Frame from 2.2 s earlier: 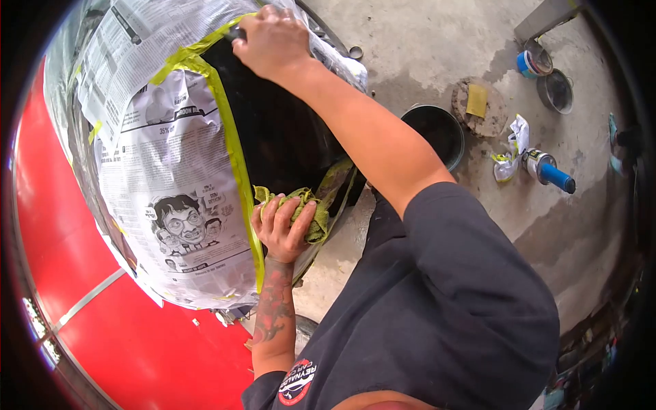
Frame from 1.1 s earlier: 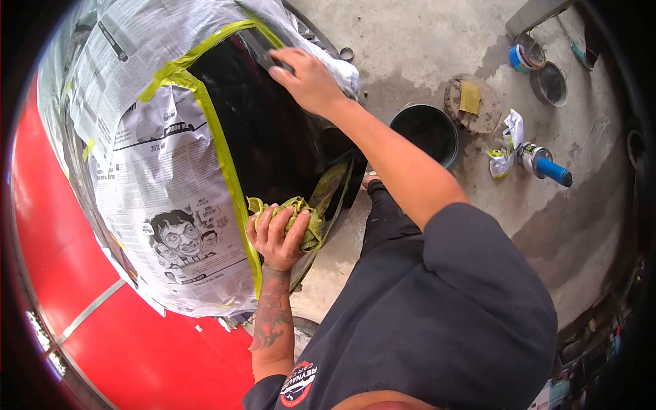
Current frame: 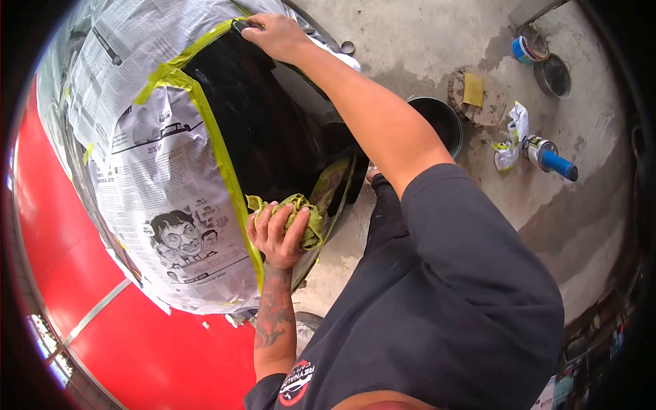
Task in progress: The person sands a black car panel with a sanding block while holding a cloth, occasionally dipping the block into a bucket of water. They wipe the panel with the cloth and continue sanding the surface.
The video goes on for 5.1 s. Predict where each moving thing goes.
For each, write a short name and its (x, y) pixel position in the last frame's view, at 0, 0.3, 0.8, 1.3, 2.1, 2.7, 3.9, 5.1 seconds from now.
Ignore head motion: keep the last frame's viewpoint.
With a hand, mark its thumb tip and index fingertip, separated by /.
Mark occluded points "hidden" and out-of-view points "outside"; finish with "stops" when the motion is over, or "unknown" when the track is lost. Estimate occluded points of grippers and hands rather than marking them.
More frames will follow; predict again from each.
dark sanding block: (243, 27) (328, 105) (327, 106) (306, 90) (255, 41) (260, 49) (237, 42) (336, 128)
yellow-green cloth: (294, 218) (294, 218) (295, 218) (296, 218) (294, 218) (294, 218) (294, 219) (301, 201)
left hand: (303, 217)/(306, 211) (303, 217)/(307, 210) (302, 217)/(305, 209) (306, 217)/(307, 210) (304, 217)/(307, 212) (303, 215)/(307, 211) (304, 217)/(306, 210) (308, 197)/(312, 180)
right hand: (244, 34)/(249, 24) (322, 109)/(323, 92) (322, 113)/(319, 93) (304, 101)/(304, 87) (255, 50)/(259, 39) (252, 53)/(259, 42) (235, 51)/(243, 37) (328, 135)/(335, 123)

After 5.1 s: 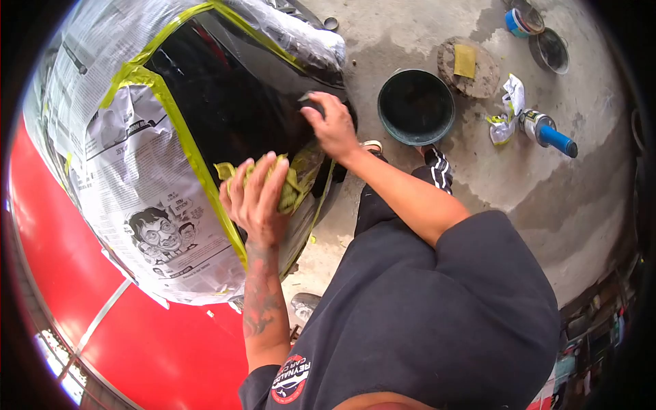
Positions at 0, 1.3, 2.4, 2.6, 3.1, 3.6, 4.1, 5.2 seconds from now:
dark sanding block: (311, 105) (300, 131) (327, 111) (303, 125) (306, 103) (323, 104) (314, 109) (287, 118)
yellow-green cloth: (273, 186) (269, 206) stops
left hand: (281, 180)/(282, 163) (282, 201)/(273, 194) stops
right hand: (303, 113)/(309, 99) (294, 145)/(300, 122) (320, 113)/(326, 105) (299, 136)/(302, 116) (301, 116)/(304, 96) (314, 108)/(321, 98) (305, 99)/(317, 93) (284, 134)/(280, 110)

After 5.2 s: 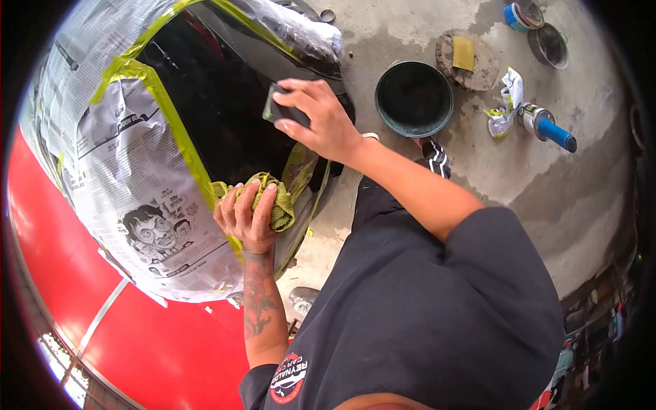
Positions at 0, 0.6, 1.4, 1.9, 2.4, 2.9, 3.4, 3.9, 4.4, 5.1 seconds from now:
dark sanding block: (284, 109) (233, 70) (173, 21) (200, 15) (202, 13) (193, 2) (197, 2) (227, 18) (243, 34) (313, 79)
right hand: (281, 125)/(277, 101) (231, 86)/(229, 64) (169, 25)/(184, 7) (204, 30)/(211, 14) (200, 22)/(208, 8) (194, 4)/outside (197, 11)/(207, 2) (222, 26)/(231, 13) (243, 40)/(248, 27) (306, 82)/(309, 71)

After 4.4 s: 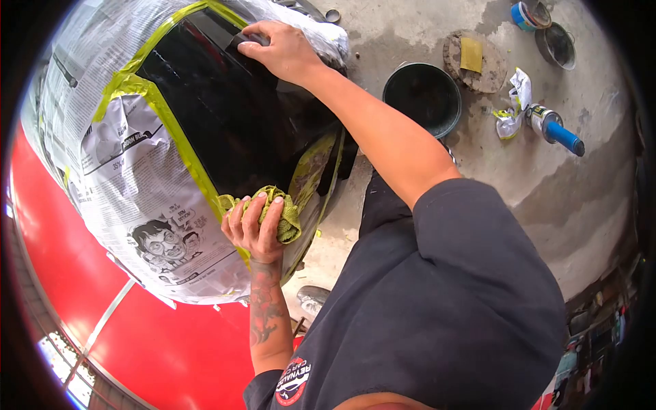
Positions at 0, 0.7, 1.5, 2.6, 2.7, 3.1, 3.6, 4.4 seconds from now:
dark sanding block: (245, 44) (318, 86) (235, 39) (230, 39) (264, 66) (307, 86) (259, 60) (254, 58)
right hand: (245, 51)/(249, 36) (311, 90)/(314, 78) (232, 49)/(237, 32) (224, 53)/(226, 32) (262, 80)/(259, 56) (301, 96)/(303, 77) (256, 73)/(253, 53) (248, 71)/(245, 50)

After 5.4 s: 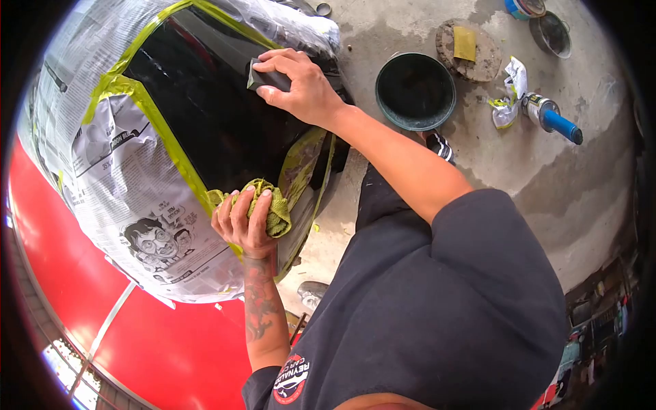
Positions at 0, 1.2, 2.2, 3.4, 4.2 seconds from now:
dark sanding block: (266, 78) (248, 92) hidden (279, 119) (298, 101)
yellow-green cloth: (261, 207) (260, 207) (260, 207) (261, 208) (249, 144)
left hand: (274, 200)/(267, 194) (269, 202)/(269, 193) (268, 203)/(268, 194) (269, 202)/(269, 194) (252, 137)/(247, 121)
right hand: (265, 93)/(259, 71) (244, 106)/(238, 81) (154, 34)/(168, 21) (277, 136)/(274, 112) (290, 112)/(290, 89)

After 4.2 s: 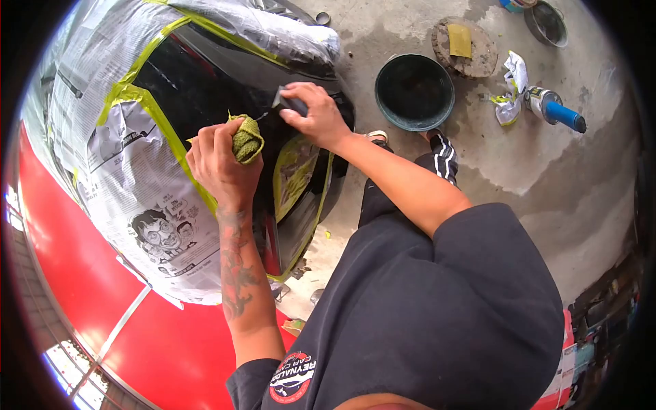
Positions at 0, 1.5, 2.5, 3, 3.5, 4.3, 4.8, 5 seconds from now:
dark sanding block: (289, 102) (284, 119) (289, 140) (304, 129) (290, 136) (302, 125) (315, 121) (326, 100)
yellow-green cloth: (241, 140) (250, 187) (250, 187) (251, 187) (251, 187) (251, 187) (252, 187) (248, 176)
left hand: (244, 135)/(238, 120) (260, 182)/(249, 172) (261, 182)/(250, 172) (265, 181)/(251, 172) (268, 181)/(252, 174) (261, 183)/(249, 175) (261, 182)/(251, 175) (253, 169)/(250, 157)
right hand: (282, 113)/(281, 92) (283, 132)/(282, 110) (293, 154)/(292, 129) (301, 142)/(304, 121) (286, 152)/(290, 126) (294, 135)/(304, 119) (309, 121)/(318, 110) (318, 100)/(325, 97)

